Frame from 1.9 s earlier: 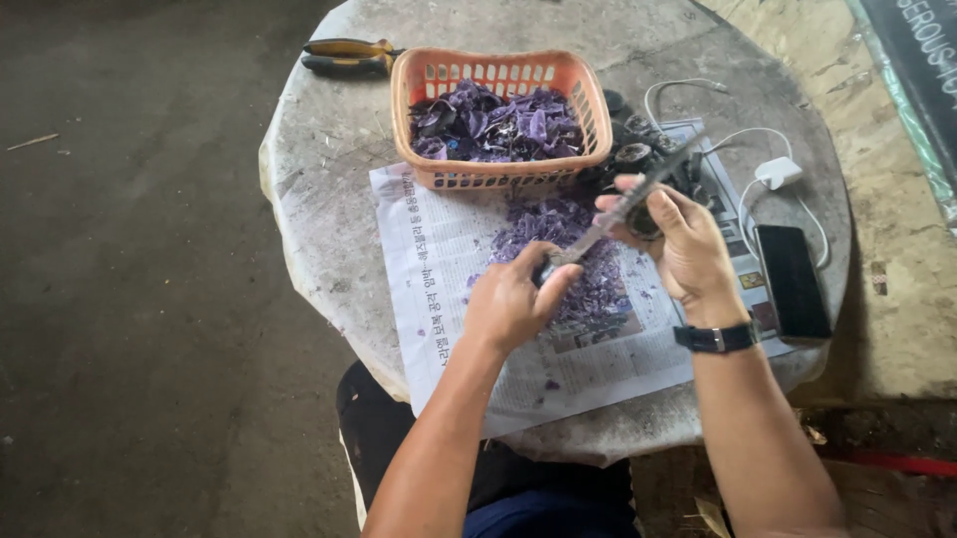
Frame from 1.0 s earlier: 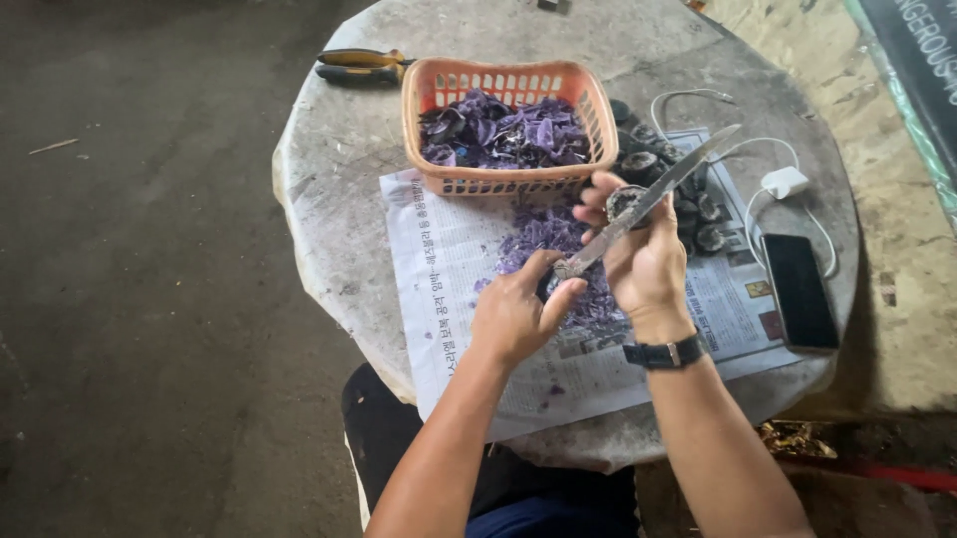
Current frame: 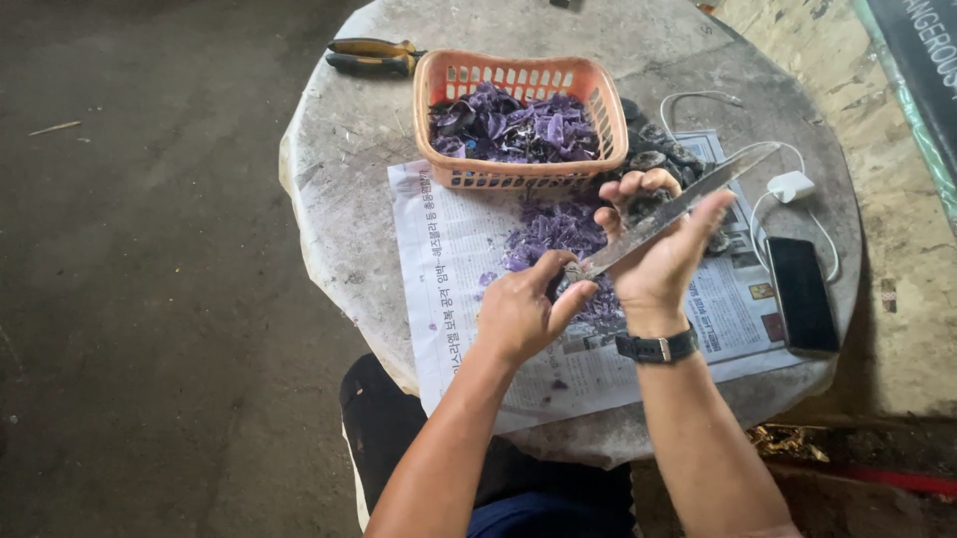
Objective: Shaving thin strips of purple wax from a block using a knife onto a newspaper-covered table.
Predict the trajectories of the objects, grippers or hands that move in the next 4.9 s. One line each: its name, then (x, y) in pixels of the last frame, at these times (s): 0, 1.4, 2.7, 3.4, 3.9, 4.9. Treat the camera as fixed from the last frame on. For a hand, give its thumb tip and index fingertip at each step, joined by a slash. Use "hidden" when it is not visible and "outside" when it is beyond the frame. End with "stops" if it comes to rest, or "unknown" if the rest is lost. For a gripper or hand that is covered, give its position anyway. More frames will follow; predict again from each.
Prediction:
long knife: (648, 229) (615, 210) (570, 181) (561, 188) (548, 177) (574, 187)
round black cap: (648, 206) hidden (625, 131) hidden hidden hidden
left hand: (588, 288)/(573, 262) (579, 278)/(560, 255) (551, 267)/(537, 240) (534, 272)/(531, 251) (522, 256)/(518, 237) (544, 267)/(539, 243)
right hand: (737, 195)/(649, 181) (639, 128)/(628, 128) (636, 130)/(643, 118) (584, 88)/(577, 93) (509, 89)/(492, 73) (544, 87)/(532, 90)

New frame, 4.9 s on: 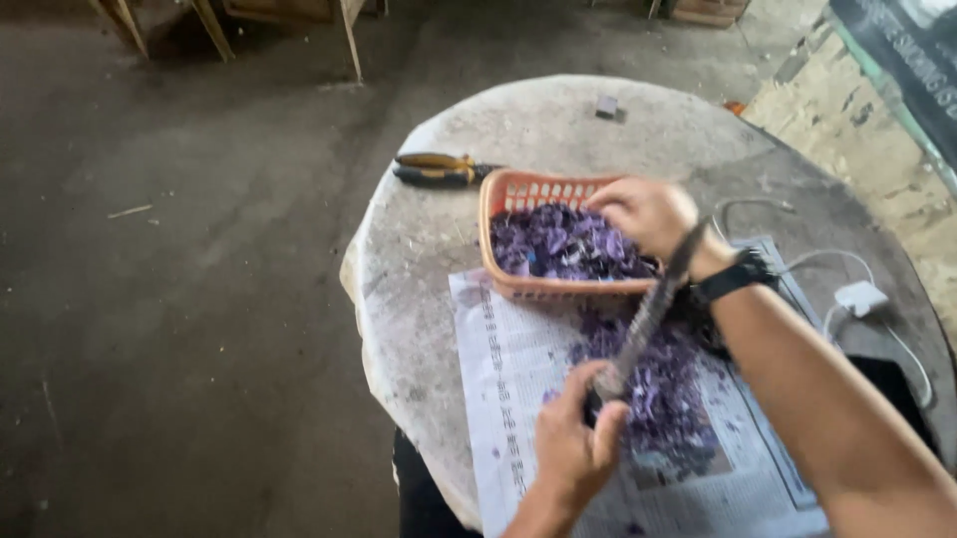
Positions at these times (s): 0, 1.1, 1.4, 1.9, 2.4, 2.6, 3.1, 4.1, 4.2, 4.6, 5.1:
long knife: (646, 318) (650, 323) (651, 324) (683, 327) (736, 374) (734, 366) (751, 388) (732, 355) (728, 359) (717, 342) (727, 345)
round black cap with purple wax: hidden (590, 197) (665, 212) (695, 310) (702, 351) (721, 350) (725, 366) (718, 347) (720, 349) (712, 347) (706, 348)
left hand: (620, 404)/(608, 370) (622, 402)/(608, 367) (623, 406)/(611, 368) (644, 411)/(631, 377) (665, 450)/(644, 402) (669, 443)/(647, 396) (673, 449)/(657, 404) (673, 426)/(648, 387) (674, 423)/(644, 383) (664, 411)/(641, 380) (673, 406)/(646, 380)
right hand: (601, 206)/(588, 207) (592, 202)/(583, 190) (669, 219)/(647, 206) (719, 324)/(683, 312) (718, 354)/(694, 331) (730, 368)/(732, 324) (765, 381)/(730, 328) (784, 350)/(715, 317) (780, 344)/(720, 321) (750, 348)/(713, 310) (729, 348)/(716, 312)

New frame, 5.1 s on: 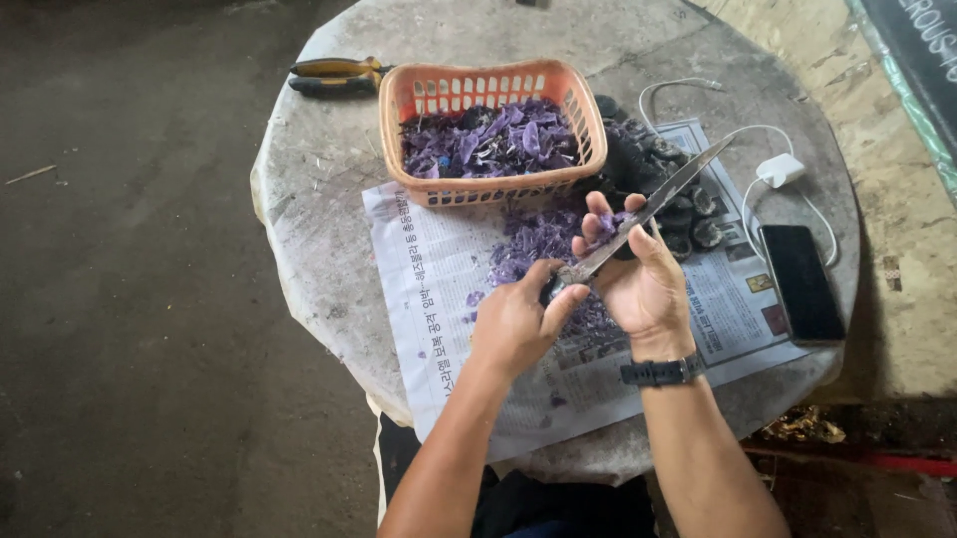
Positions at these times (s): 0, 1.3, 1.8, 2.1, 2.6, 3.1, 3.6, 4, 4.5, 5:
long knife: (631, 224) (630, 233) (602, 227) (611, 216) (631, 224) (578, 226) (615, 234) (617, 220) (609, 212) (605, 213)
round black cap with purple wax: (616, 232) (630, 242) (624, 239) (633, 226) (631, 224) (636, 229) (639, 235) (641, 240) (637, 237) (619, 235)
left hand: (579, 289)/(561, 271) (573, 296)/(567, 274) (568, 287)/(554, 267) (574, 289)/(559, 269) (578, 298)/(564, 275) (564, 281)/(554, 267) (575, 301)/(561, 277) (567, 302)/(555, 277) stops
right hand: (636, 228)/(625, 195) (640, 238)/(593, 211) (642, 225)/(599, 192) (635, 220)/(618, 195) (647, 219)/(631, 191) (625, 227)/(618, 199) (617, 240)/(613, 222) (623, 227)/(625, 238) (656, 206)/(624, 219) (629, 234)/(619, 205)

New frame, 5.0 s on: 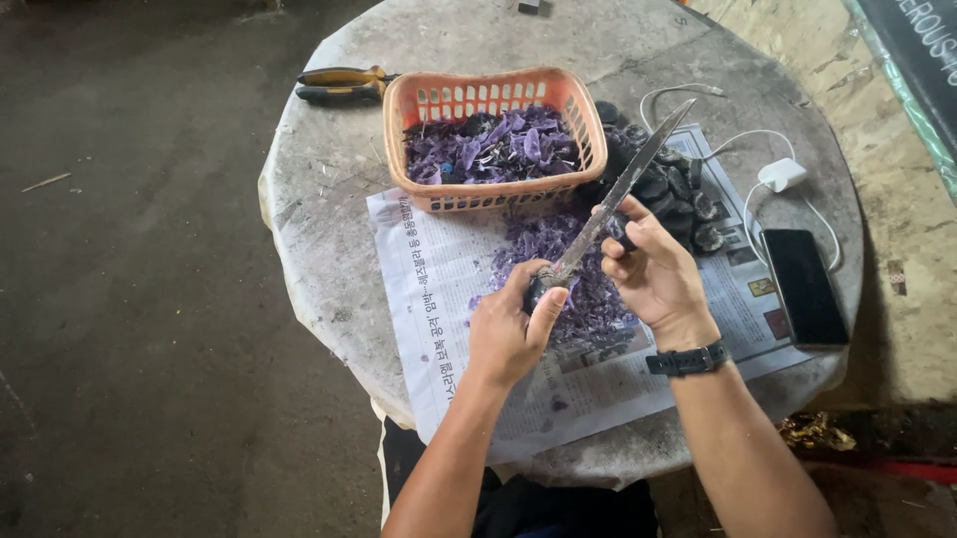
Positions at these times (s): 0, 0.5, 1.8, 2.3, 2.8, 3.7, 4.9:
long knife: (606, 209) (592, 208) (581, 216) (564, 195) (542, 189) (560, 194) (597, 225)
round black cap with purple wax: (621, 232) (628, 243) (636, 147) hidden hidden hidden hidden
purple wax chunk: hidden hidden hidden hidden (649, 131) (552, 388) (552, 388)
left hand: (564, 293)/(551, 271) (558, 290)/(551, 267) (554, 287)/(545, 263) (531, 275)/(532, 263) (523, 271)/(524, 255) (527, 277)/(524, 256) (564, 301)/(554, 266)
right hand: (631, 230)/(620, 203) (640, 215)/(618, 211) (626, 159)/(645, 150) (628, 95)/(618, 101) (663, 133)/(654, 126) (490, 121)/(469, 127) (643, 231)/(626, 193)

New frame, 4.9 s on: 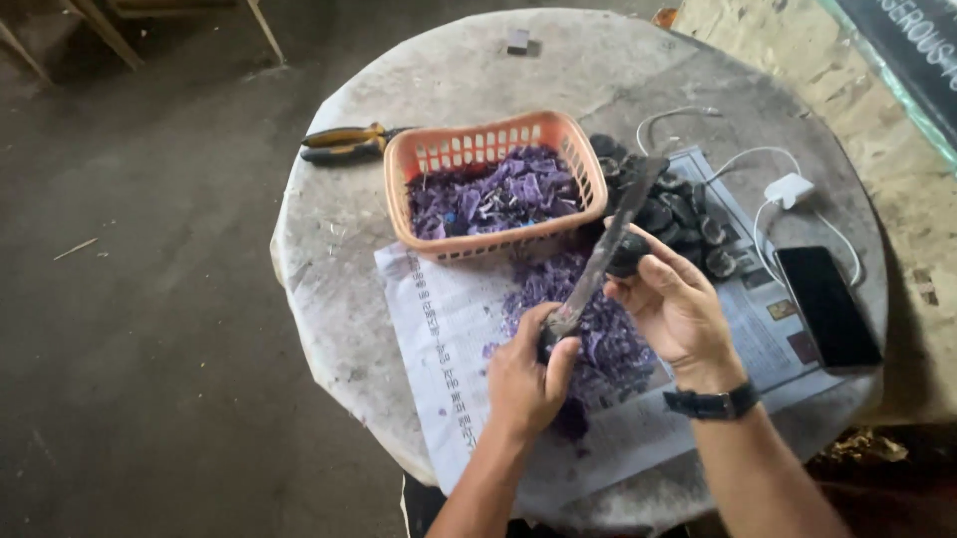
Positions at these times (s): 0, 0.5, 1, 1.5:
long knife: (598, 262) (653, 280) (644, 268) (649, 281)
round black cap: (625, 254) (654, 260) (660, 264) (651, 256)
left hand: (573, 340)/(560, 304) (592, 364)/(579, 327) (591, 351)/(575, 320) (596, 354)/(578, 322)
right hand: (645, 263)/(625, 226) (699, 242)/(643, 224) (695, 242)/(644, 234) (704, 227)/(633, 223)

